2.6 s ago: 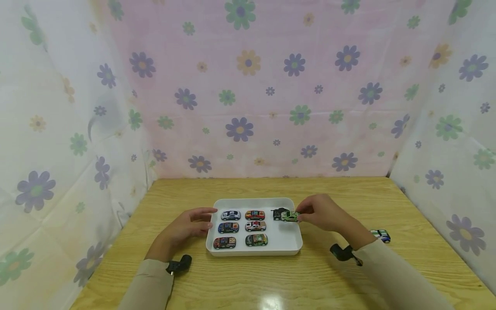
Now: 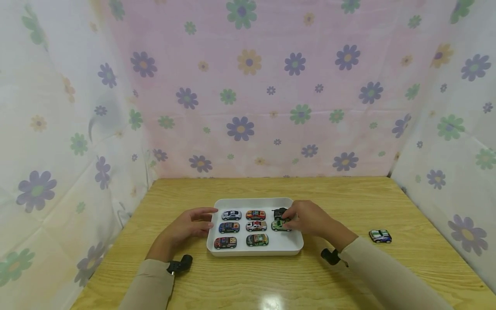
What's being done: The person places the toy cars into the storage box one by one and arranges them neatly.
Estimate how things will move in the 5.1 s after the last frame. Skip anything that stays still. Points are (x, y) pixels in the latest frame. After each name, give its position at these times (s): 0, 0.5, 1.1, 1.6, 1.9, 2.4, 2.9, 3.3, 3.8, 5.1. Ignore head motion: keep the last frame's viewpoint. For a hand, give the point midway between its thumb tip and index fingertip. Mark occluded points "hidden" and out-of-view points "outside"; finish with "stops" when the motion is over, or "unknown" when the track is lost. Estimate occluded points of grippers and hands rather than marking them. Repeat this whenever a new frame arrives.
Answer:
white, green and blue toy car: (381, 236) (381, 236) (381, 236) (381, 236) (381, 236) (381, 236) (380, 234) (379, 234) (373, 234) (339, 220)
right hand: (277, 224) (286, 220) (324, 220) (359, 222) (370, 225) (374, 230) (374, 232) (372, 233) (365, 233) (335, 217)

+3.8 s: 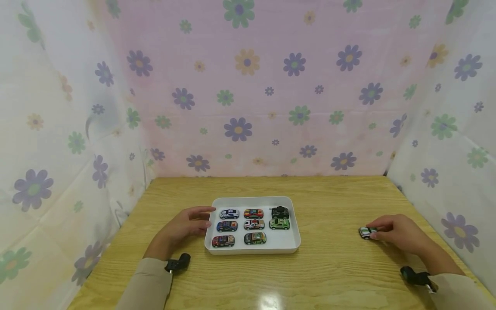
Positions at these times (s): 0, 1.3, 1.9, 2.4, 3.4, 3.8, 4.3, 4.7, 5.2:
white, green and blue toy car: (369, 232) (336, 219) (319, 215) (308, 211) (291, 223) (289, 227) (285, 235) stops
right hand: (362, 231) (332, 216) (315, 212) (304, 208) (287, 218) (284, 224) (277, 231) (277, 233) (277, 235)

